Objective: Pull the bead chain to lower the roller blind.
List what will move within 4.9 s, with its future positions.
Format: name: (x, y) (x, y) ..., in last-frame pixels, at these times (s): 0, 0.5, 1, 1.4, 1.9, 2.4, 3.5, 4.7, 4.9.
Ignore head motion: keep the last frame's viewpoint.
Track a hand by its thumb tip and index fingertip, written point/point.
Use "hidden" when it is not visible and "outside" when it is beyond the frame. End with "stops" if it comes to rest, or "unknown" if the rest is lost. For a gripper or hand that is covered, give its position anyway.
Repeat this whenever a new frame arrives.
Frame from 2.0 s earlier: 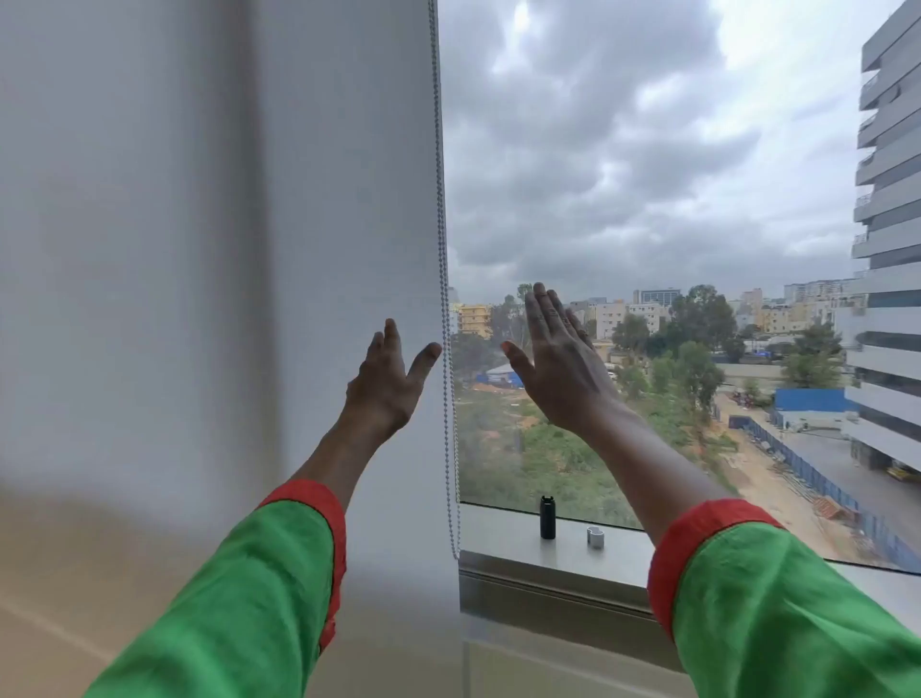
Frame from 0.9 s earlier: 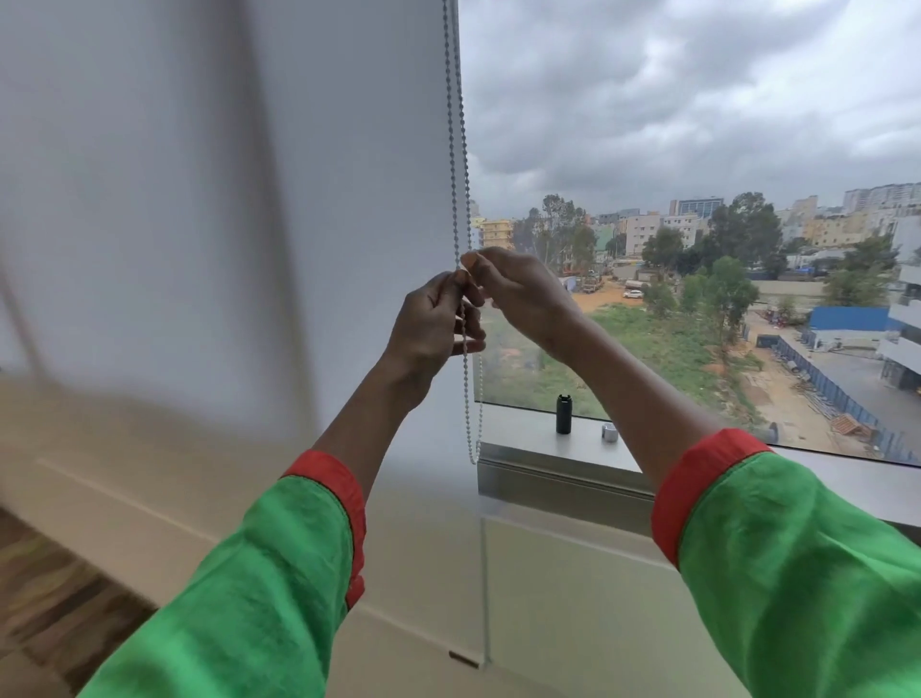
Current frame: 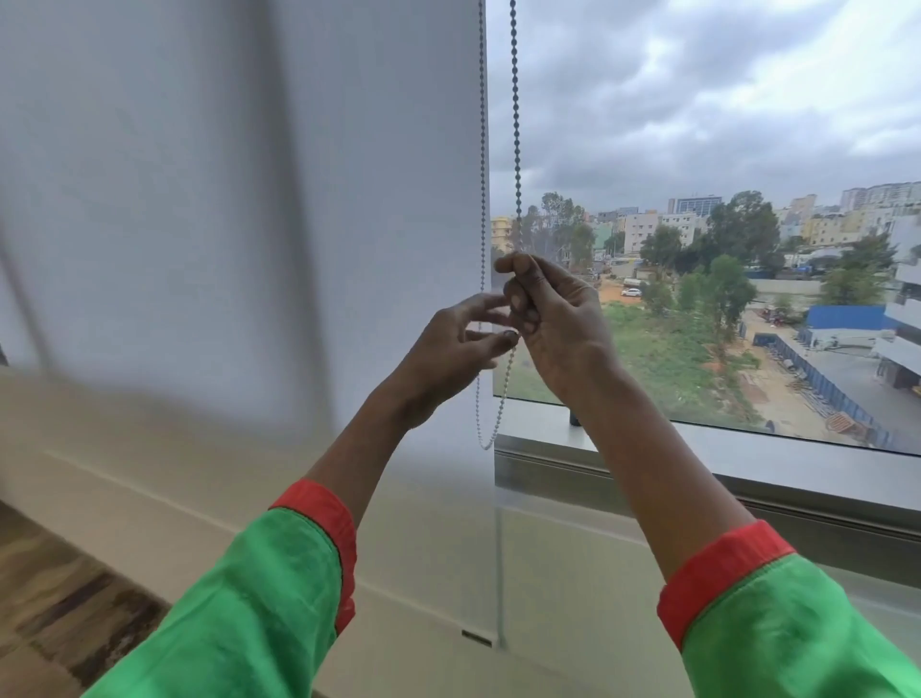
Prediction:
white bead chain: (518, 230) (484, 247) (450, 226) (462, 217) (478, 227) (447, 192) (491, 174) (480, 169) (473, 177)
white roller blind: (252, 273) (243, 281) (220, 253) (224, 244) (243, 245) (237, 217) (208, 151) (212, 136) (217, 132)
left hand: (514, 322)/(517, 302) (476, 193)/(500, 197) (457, 270)/(484, 276) (461, 334)/(488, 343) (437, 212)/(462, 214) (446, 159)/(473, 160) (455, 89)/(497, 102) (446, 262)/(485, 263) (439, 156)/(479, 164)
right hand: (517, 262)/(497, 267) (480, 363)/(460, 370) (485, 335)/(452, 356) (463, 178)/(430, 186) (480, 320)/(460, 336) (482, 322)/(449, 337) (496, 293)/(473, 301) (475, 215)/(451, 219) (467, 276)/(444, 285)

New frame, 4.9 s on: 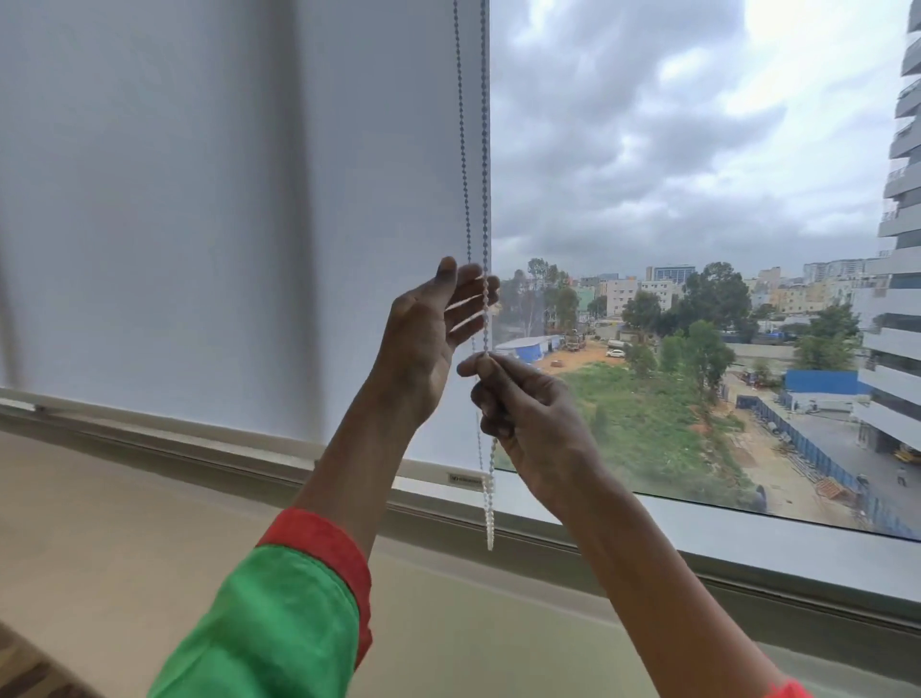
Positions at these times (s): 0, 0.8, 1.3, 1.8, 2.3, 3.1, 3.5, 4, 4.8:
white bead chain: (486, 281) (476, 273) (499, 252) (465, 272) (493, 243) (499, 255) (487, 226) (503, 206) (498, 217)
white roller blind: (245, 223) (239, 184) (243, 165) (238, 159) (209, 103) (229, 75) (233, 61) (213, 41) (231, 12)
left hand: (455, 260)/(489, 267) (486, 349)/(517, 353) (427, 320)/(467, 318) (458, 160)/(487, 165) (497, 302)/(520, 311) (461, 197)/(502, 208) (486, 244)/(513, 244) (507, 352)/(535, 364) (496, 248)/(521, 246)
right hand: (477, 367)/(457, 377) (499, 253)/(469, 264) (497, 284)/(474, 282) (461, 403)/(442, 406) (514, 251)/(477, 264) (497, 328)/(471, 340) (507, 387)/(473, 407) (510, 221)/(479, 223) (505, 412)/(483, 419)

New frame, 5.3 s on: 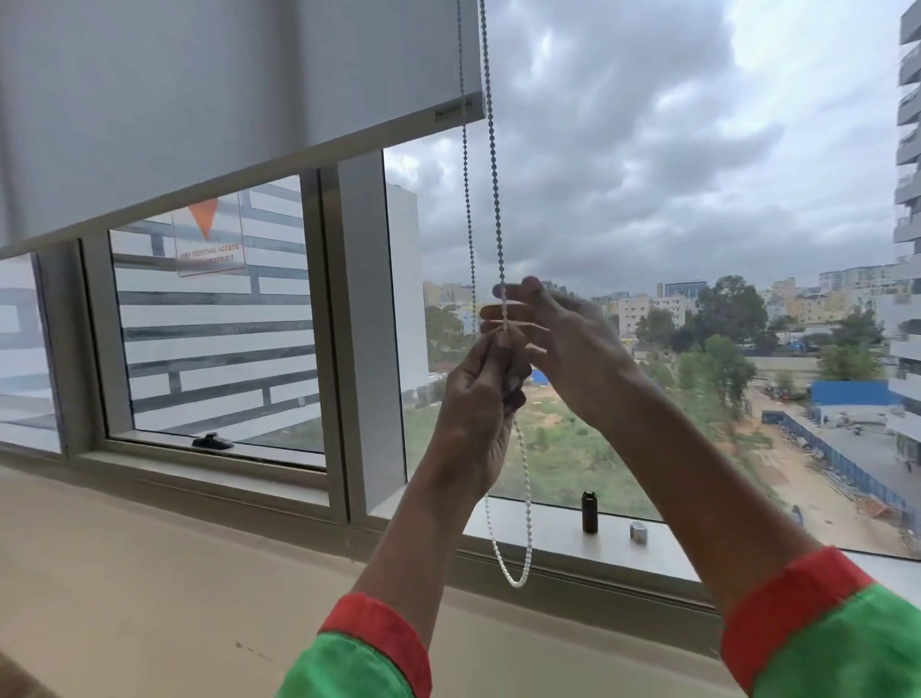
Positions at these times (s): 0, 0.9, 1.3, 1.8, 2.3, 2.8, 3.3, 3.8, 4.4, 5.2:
white bead chain: (504, 295) (508, 309) (466, 274) (501, 300) (505, 297) (479, 282) (497, 286) (498, 292) (488, 289) (497, 313)
white roller blind: (223, 94) (231, 76) (197, 67) (149, 55) (140, 59) (120, 47) (79, 44) (96, 43) hidden hidden
left hand: (509, 336)/(533, 339) (497, 231)/(526, 227) (468, 297)/(493, 294) (509, 376)/(537, 382) (494, 246)/(525, 252) (481, 304)/(505, 307) (507, 375)/(537, 383) (467, 254)/(491, 255) (502, 380)/(521, 375) (481, 297)/(495, 290)
right hand: (525, 283)/(492, 299) (514, 425)/(494, 429) (541, 329)/(508, 342) (500, 232)/(475, 238) (503, 388)/(488, 400) (519, 374)/(487, 381) (492, 259)/(467, 264) (498, 394)/(481, 404) (500, 281)/(466, 312) (497, 380)/(480, 409)

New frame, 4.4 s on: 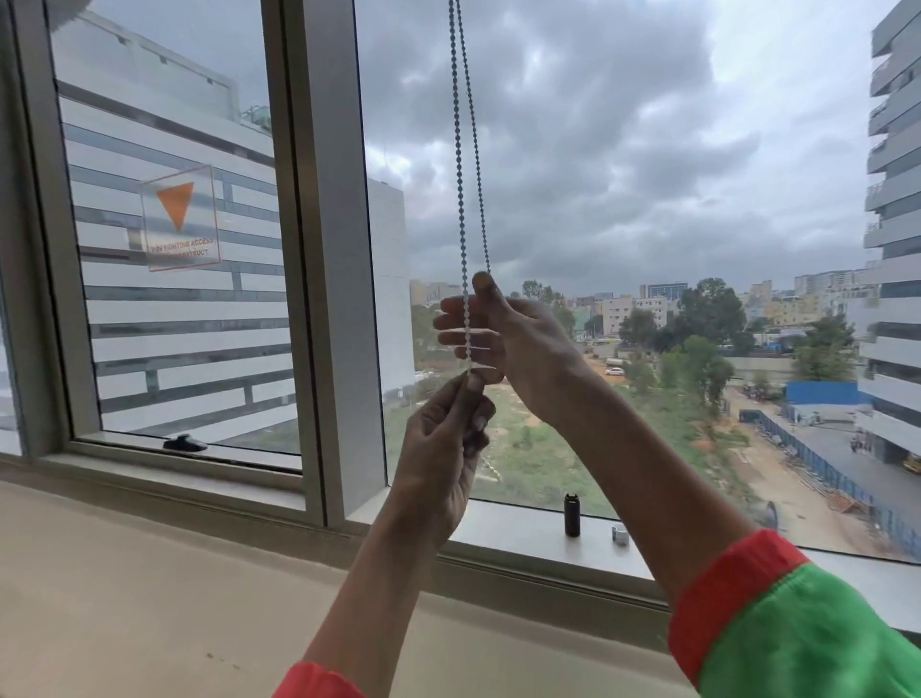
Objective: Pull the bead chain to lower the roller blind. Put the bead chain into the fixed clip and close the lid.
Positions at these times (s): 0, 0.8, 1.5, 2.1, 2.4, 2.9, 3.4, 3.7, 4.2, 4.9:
white bead chain: (466, 288) (476, 313) (451, 304) (484, 291) (500, 319) (526, 389) (519, 405) (501, 406) (523, 413) (531, 413)
black cylindrical chain clip: (571, 515) (571, 515) (571, 515) (571, 515) (571, 515) (571, 515) (571, 515) (571, 515) (545, 513) (544, 512)
left hand: (481, 382)/(501, 377) (459, 296)/(474, 289) (459, 363)/(483, 360) (488, 428)/(517, 431) (509, 459)/(538, 468) (528, 549)/(567, 587) (553, 557)/(541, 528) (521, 534)/(511, 483) (521, 540)/(518, 481) (552, 531)/(551, 489)
right hand: (479, 279)/(445, 311) (476, 383)/(458, 413) (496, 389)/(458, 403) (488, 316)/(464, 316) (501, 365)/(483, 362) (524, 503)/(513, 502) (560, 505)/(557, 496) (561, 507)/(575, 474) (537, 525)/(550, 505) (536, 531)/(543, 512)

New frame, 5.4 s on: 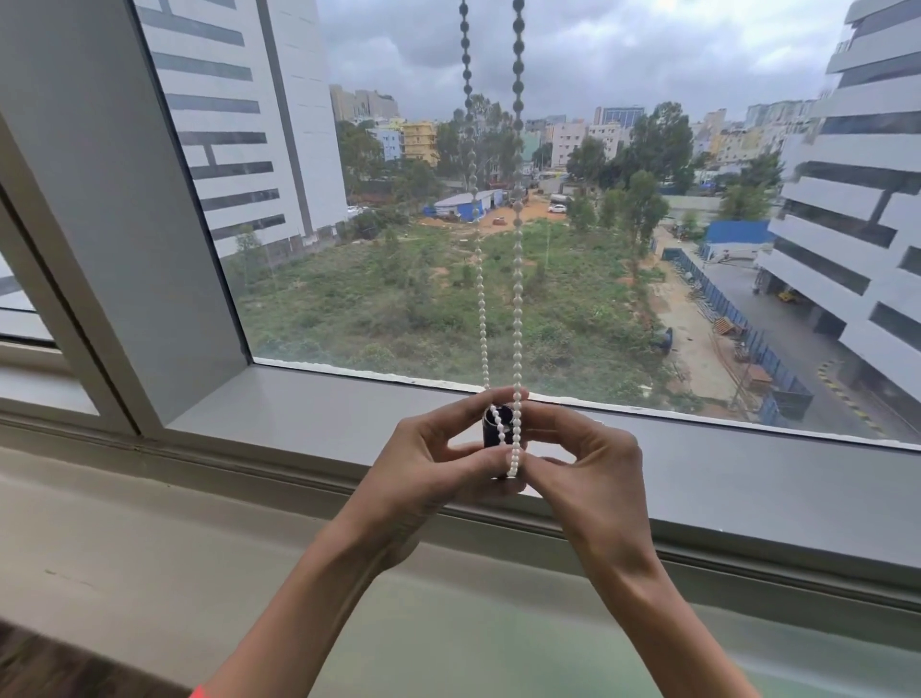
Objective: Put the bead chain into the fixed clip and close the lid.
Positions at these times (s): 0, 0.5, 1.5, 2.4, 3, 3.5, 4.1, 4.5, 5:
white bead chain: (518, 252) (498, 250) (492, 242) (504, 264) (512, 268) (518, 261) (517, 261) (515, 261) (509, 261)
small silver clip lid: hidden hidden (592, 432) (483, 389) (479, 390) (482, 369) (480, 376) stops
left hand: (517, 461)/(525, 400) (516, 465)/(524, 398) (506, 448)/(512, 393) (506, 453)/(522, 412) stops
right hand: (496, 455)/(495, 417) (494, 463)/(503, 426) (579, 439)/(584, 415) (502, 392)/(488, 359) (504, 393)/(487, 359) (509, 372)/(489, 342) (502, 382)/(484, 349) (514, 379)/(484, 339) (516, 384)/(485, 359)

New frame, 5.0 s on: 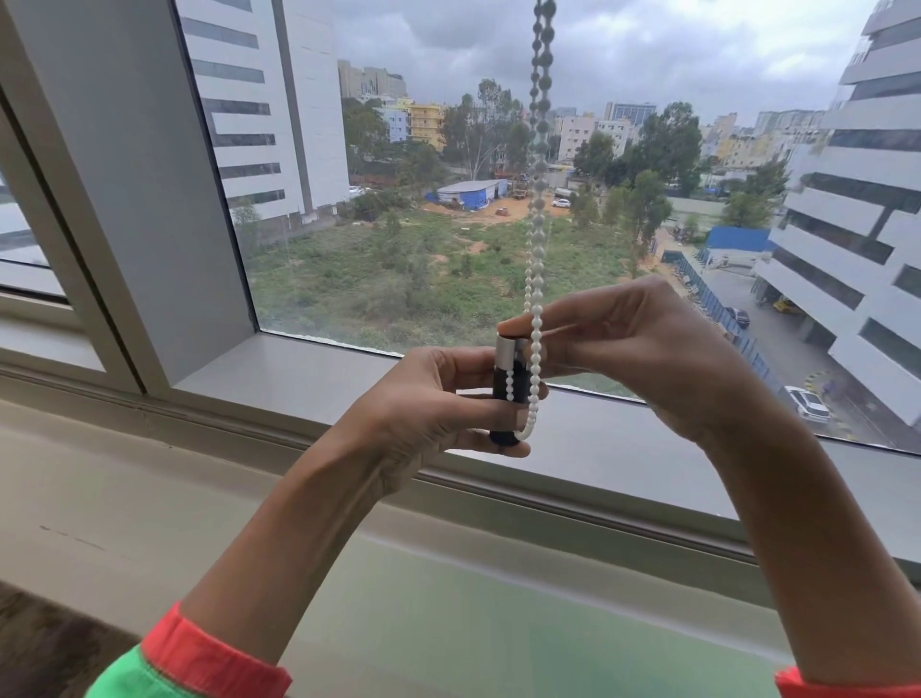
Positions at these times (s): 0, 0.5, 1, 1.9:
white bead chain: (538, 237) (530, 242) (510, 242) (456, 255)
black cylindrical chain clip: (508, 404) (499, 416) (508, 458) (471, 563)
small silver clip lid: (508, 353) (500, 361) (503, 407) (468, 512)
left hand: (526, 432)/(543, 391) (520, 436)/(537, 398) (512, 413)/(529, 391) (462, 540)/(432, 477)
right hand: (542, 357)/(510, 332) (519, 368)/(499, 337) (525, 404)/(492, 378) (534, 486)/(521, 452)

